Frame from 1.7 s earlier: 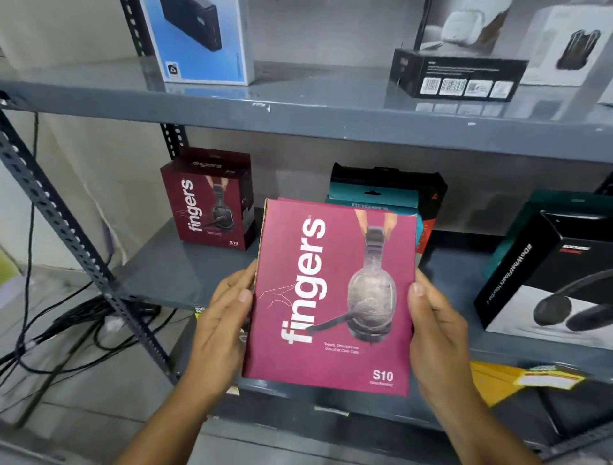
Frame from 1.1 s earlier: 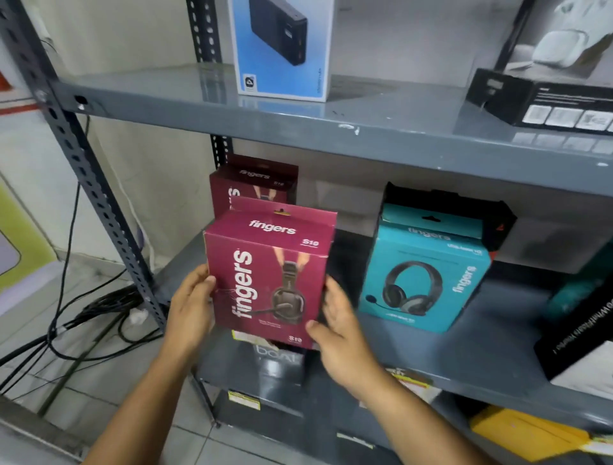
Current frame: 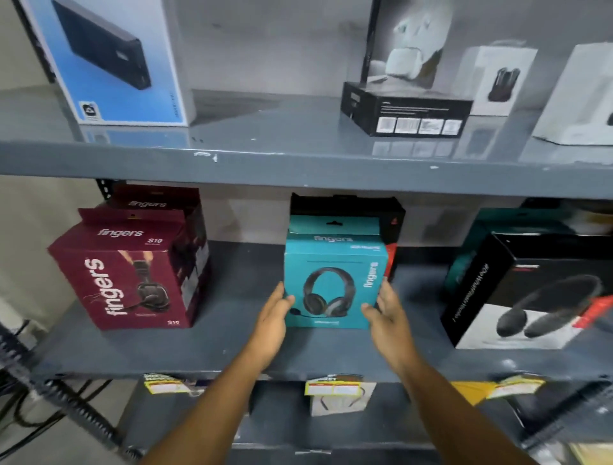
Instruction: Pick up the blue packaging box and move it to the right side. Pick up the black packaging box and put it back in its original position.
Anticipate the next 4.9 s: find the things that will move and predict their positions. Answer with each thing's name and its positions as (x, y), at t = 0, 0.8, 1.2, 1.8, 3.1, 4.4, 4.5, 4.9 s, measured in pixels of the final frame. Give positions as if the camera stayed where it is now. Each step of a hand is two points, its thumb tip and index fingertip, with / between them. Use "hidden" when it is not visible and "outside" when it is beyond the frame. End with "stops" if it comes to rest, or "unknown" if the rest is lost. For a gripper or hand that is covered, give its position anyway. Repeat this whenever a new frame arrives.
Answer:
teal-blue Fingers USB-Meet H2 headset box: (334, 280) (356, 314) (218, 303) (199, 301) stops
black and white Rockerz headphone box: (536, 292) (536, 292) (536, 292) (536, 292) (542, 328) (355, 273) stops
left hand: (296, 298)/(294, 274) (264, 322)/(266, 287) (174, 363)/(162, 321) (279, 390)/(266, 360) (437, 307)/(432, 278) (298, 314)/(285, 282) (284, 347)/(278, 324) (154, 357)/(131, 335)
right hand: (363, 310)/(364, 280) (426, 293)/(412, 268) (281, 320)/(266, 300) (365, 339)/(365, 316) outside (400, 316)/(416, 282) (381, 335)/(385, 306) (265, 322)/(275, 283)

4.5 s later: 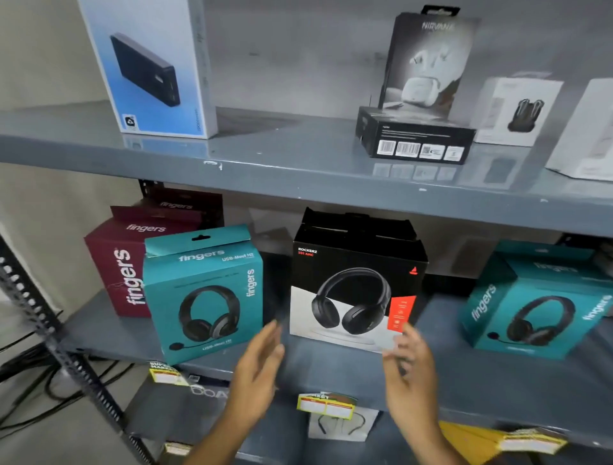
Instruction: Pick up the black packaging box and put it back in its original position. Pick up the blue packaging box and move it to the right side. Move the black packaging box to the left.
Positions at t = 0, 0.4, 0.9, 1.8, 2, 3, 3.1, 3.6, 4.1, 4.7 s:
teal-blue Fingers USB-Meet H2 headset box: (204, 299) (204, 299) (232, 362) (510, 376) (555, 374) (547, 337) (546, 334) (543, 338) (556, 340) (556, 340)
left hand: (276, 354)/(273, 331) (154, 343)/(139, 320) (103, 374)/(148, 346) (479, 393)/(480, 401) (509, 380)/(513, 395) (538, 371)/(505, 331) (537, 372)/(505, 331) (537, 375)/(503, 332) (453, 420)/(400, 347) (299, 317)/(273, 293)
right hand: (376, 357)/(382, 328) (261, 327)/(277, 291) (283, 323)/(280, 302) (600, 415)/(596, 383) outside outside/(588, 327) outside/(583, 326) outside/(583, 334) (546, 406)/(530, 380) (419, 306)/(407, 302)

